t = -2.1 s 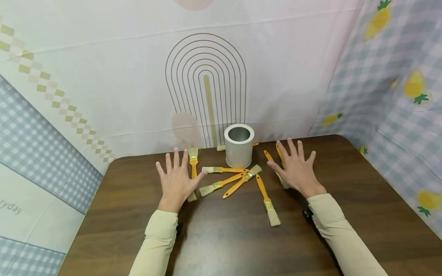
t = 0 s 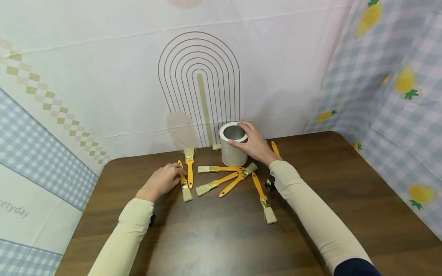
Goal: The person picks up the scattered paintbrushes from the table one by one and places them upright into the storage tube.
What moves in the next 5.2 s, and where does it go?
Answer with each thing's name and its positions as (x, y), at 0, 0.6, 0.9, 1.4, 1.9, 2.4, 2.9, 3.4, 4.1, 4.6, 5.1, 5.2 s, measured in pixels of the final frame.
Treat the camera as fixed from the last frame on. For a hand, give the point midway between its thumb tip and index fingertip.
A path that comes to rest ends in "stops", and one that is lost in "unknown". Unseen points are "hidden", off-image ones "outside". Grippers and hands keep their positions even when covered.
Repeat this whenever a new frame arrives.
orange-handled paintbrush: (184, 182) (172, 192) (174, 198) (178, 190) (181, 168) (195, 136) (207, 119) (213, 111) (226, 124) (235, 133) stops
left hand: (185, 177) (171, 192) (169, 201) (178, 193) (184, 169) (198, 136) (208, 116) (212, 106) (225, 116) (235, 127) (229, 121) (224, 122)

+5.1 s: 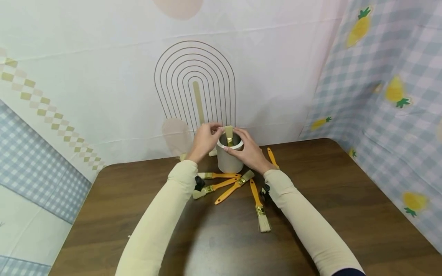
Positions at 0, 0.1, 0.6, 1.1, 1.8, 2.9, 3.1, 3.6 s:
wide orange-handled paintbrush: (183, 158) (183, 158) (183, 158) (185, 173) (183, 174) (198, 129) (205, 119) (213, 111)
left hand: (225, 127) (220, 128) (188, 155) (187, 174) (187, 177) (201, 127) (207, 115) (214, 108)

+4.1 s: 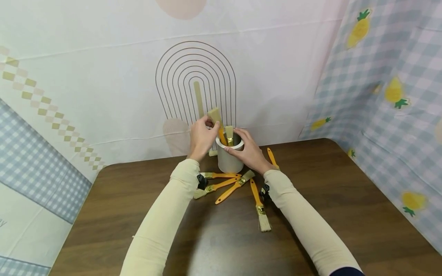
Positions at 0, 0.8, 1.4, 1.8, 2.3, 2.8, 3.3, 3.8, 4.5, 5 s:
orange-handled paintbrush: (217, 175) (217, 175) (217, 175) (217, 175) (217, 175) (217, 175) (216, 175) (197, 172) (183, 176) (184, 177)
left hand: (219, 123) (225, 133) (224, 138) (216, 135) (206, 169) (196, 174) (212, 174) (195, 168) (183, 165) (182, 178)

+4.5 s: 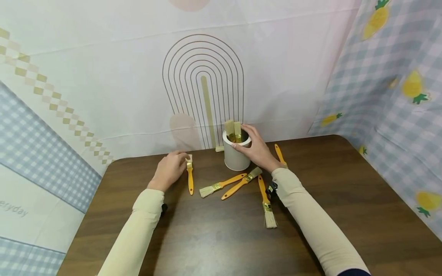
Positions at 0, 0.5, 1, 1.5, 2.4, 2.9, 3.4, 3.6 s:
orange-handled paintbrush: (190, 172) (190, 173) (190, 173) (191, 172) (197, 139) (207, 124) (217, 116) (222, 116)
left hand: (190, 161) (189, 174) (192, 178) (192, 176) (199, 143) (209, 125) (219, 113) (224, 109)

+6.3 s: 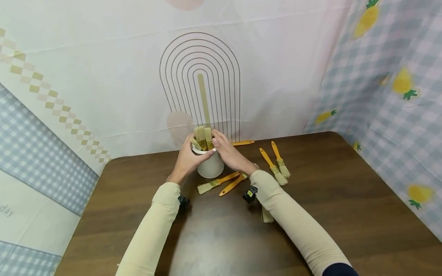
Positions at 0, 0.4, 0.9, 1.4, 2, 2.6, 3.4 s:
orange-handled paintbrush: (218, 182) (218, 182) (218, 181) (220, 181) (219, 174) (220, 157) (212, 115)
right hand: (214, 134) (230, 154) (228, 176) (229, 177) (225, 174) (225, 162) (212, 115)

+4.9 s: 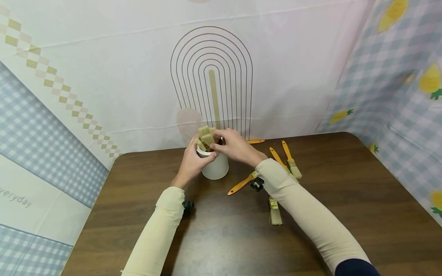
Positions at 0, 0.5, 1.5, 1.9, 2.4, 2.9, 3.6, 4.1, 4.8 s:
orange-handled paintbrush: (248, 179) (248, 179) (248, 179) (248, 179) (248, 174) (246, 173) (246, 170) (245, 144) (230, 109)
right hand: (211, 144) (209, 138) (236, 136) (253, 165) (255, 174) (248, 171) (248, 169) (246, 142) (231, 106)

